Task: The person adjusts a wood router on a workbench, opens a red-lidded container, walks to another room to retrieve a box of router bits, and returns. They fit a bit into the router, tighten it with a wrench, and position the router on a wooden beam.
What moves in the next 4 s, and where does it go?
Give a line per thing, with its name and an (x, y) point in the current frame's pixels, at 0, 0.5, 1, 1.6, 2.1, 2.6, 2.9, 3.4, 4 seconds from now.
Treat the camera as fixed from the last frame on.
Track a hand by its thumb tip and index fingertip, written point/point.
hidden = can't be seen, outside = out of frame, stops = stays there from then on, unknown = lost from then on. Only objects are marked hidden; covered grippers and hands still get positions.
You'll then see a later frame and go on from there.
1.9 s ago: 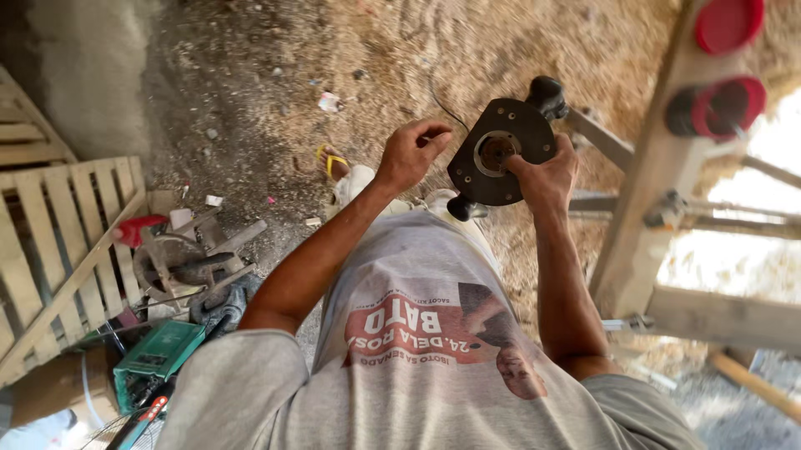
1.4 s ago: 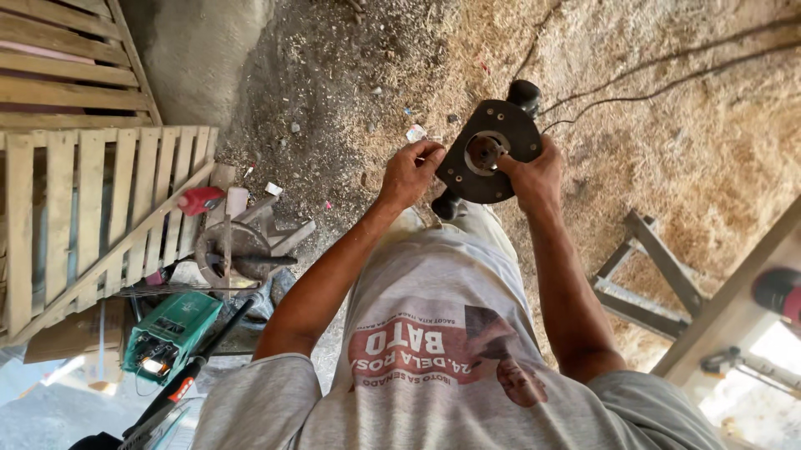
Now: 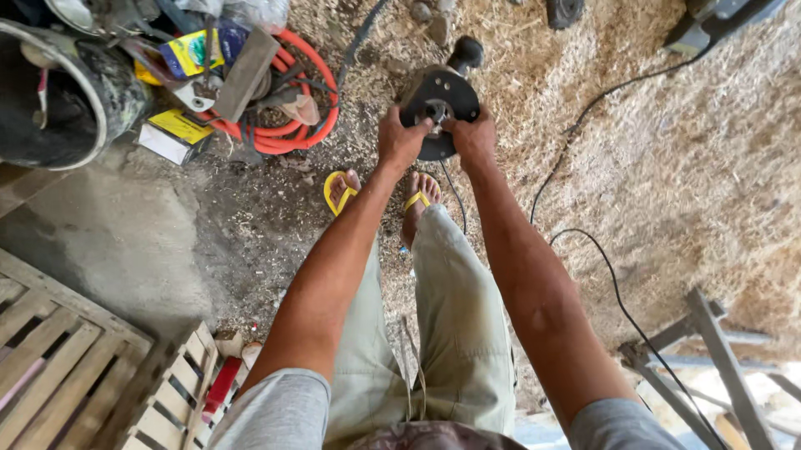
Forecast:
black wood router: (439, 110) (434, 130) (437, 113) stops
left hand: (451, 94)/(419, 80) (457, 163)/(405, 109) (532, 389)/(508, 327) outside outside outside outside outside outside
right hand: (431, 105)/(454, 84) (445, 157)/(488, 142) (573, 406)/(564, 374) outside outside outside outside outside outside

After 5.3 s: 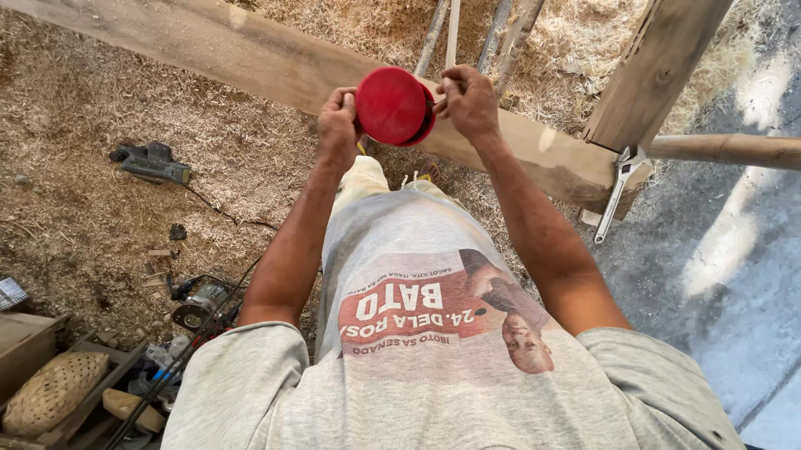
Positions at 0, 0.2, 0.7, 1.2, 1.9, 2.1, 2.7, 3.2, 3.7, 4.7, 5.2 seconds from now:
round red lid: (390, 105) (401, 109) (396, 93) (345, 78) (403, 107) (403, 108) (410, 109) (402, 114) (415, 121) (414, 103) (427, 115)
dark jar with red rim: (413, 117) (413, 117) (413, 117) (413, 117) (413, 117) (413, 117) (410, 122) (396, 124) (404, 132) (387, 112) (393, 120)
small flat wrench: (434, 104) (439, 107) (436, 108) (436, 99) (465, 120) (463, 120) (486, 133) (486, 133) hidden hidden hidden
left hand: (349, 86)/(362, 82) (362, 81)/(361, 72) (417, 121)/(381, 55) (372, 89)/(312, 42) (425, 139)/(407, 68) (425, 141)/(407, 70) (427, 138)/(417, 66) (421, 153)/(388, 80) (430, 152)/(396, 88) (355, 85)/(392, 72) (369, 81)/(408, 82)
right hand: (446, 75)/(440, 70) (441, 81)/(444, 80) (437, 108)/(435, 109) (465, 96)/(461, 98) (495, 119)/(499, 122) (485, 123)/(495, 123) (427, 136)/(423, 66) (421, 159)/(377, 99) (438, 163)/(385, 109) (416, 168)/(388, 66) (429, 173)/(411, 87)

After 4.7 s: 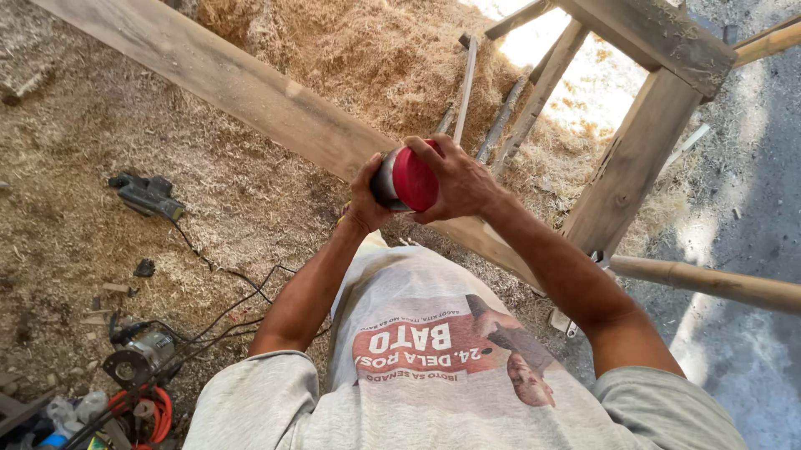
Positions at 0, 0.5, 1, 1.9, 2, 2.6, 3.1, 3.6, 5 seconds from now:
round red lid: (418, 176) (429, 190) (438, 190) (444, 207) (447, 204) (435, 205) (429, 175) (442, 179) (431, 198)
dark jar with red rim: (394, 180) (399, 187) (408, 189) (415, 202) (417, 196) (405, 196) (396, 179) (411, 178) (426, 215)
left hand: (374, 153)/(404, 151) (387, 151)/(416, 160) (398, 159)/(426, 162) (421, 162)/(453, 184) (420, 156)/(454, 172) (410, 158)/(444, 179) (384, 153)/(410, 149) (399, 155)/(417, 149) (434, 199)/(415, 175)
right hand: (413, 225)/(406, 142) (421, 235)/(421, 161) (429, 240)/(423, 168) (437, 252)/(419, 213) (437, 248)/(422, 211) (423, 248)/(409, 204) (414, 200)/(440, 133) (432, 161)/(448, 145) (409, 239)/(432, 169)

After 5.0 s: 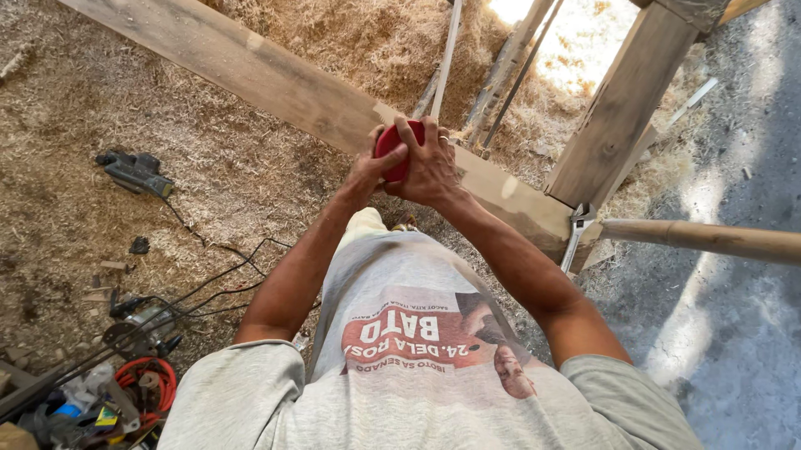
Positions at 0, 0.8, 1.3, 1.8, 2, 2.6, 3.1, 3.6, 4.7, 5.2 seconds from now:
round red lid: (399, 150) (343, 169) (334, 242) (277, 371) (243, 437) outside outside outside outside outside
dark jar with red rim: (393, 167) (345, 193) (353, 257) (300, 375) (262, 438) outside outside outside outside outside
small flat wrench: (458, 171) (426, 145) (351, 256) (252, 402) outside outside outside outside hidden hidden
left hand: (399, 149)/(384, 128) (324, 169)/(324, 164) (321, 265)/(323, 253) (265, 420)/(266, 399) outside outside outside outside outside outside
right hand: (378, 194)/(398, 118) (431, 151)/(428, 140) (333, 232)/(341, 230) (261, 400)/(279, 375) outside/(239, 448) outside outside outside outside outside

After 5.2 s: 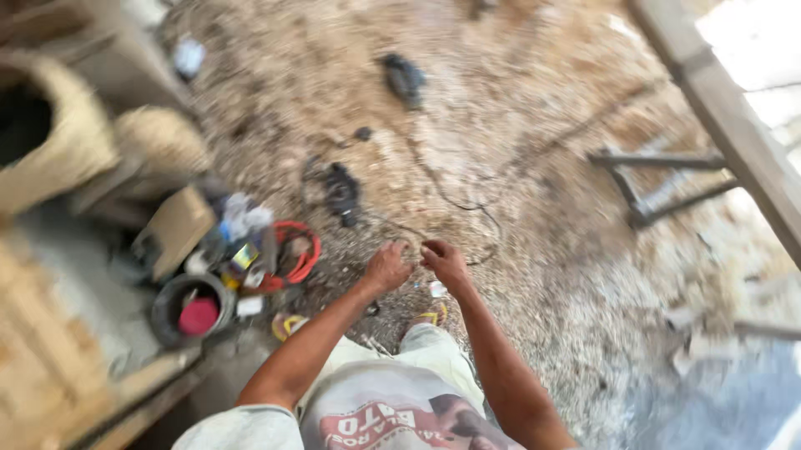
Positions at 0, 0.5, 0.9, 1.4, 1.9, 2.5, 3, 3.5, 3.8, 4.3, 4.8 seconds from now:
left hand: (420, 265)/(412, 239) (615, 320)/(612, 303) (708, 321)/(700, 309) (754, 285)/(740, 277) outside outside outside outside outside outside outside
right hand: (417, 239)/(415, 234) (655, 312)/(646, 308) (747, 320)/(734, 316) (799, 309)/outside outside outside outside outside outside outside outside

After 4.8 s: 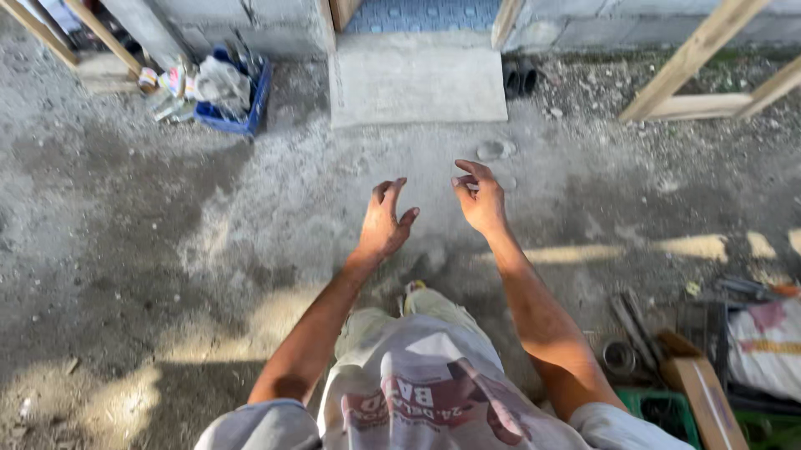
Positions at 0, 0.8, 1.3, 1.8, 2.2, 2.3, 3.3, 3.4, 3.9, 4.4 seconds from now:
wooden door with black grooves: (345, 13) (345, 13) (345, 13) outside outside outside outside stops
left hand: (414, 211)/(401, 178) outside outside outside outside outside outside outside outside outside
right hand: (453, 176)/(457, 157) outside outside outside outside outside outside outside outside outside

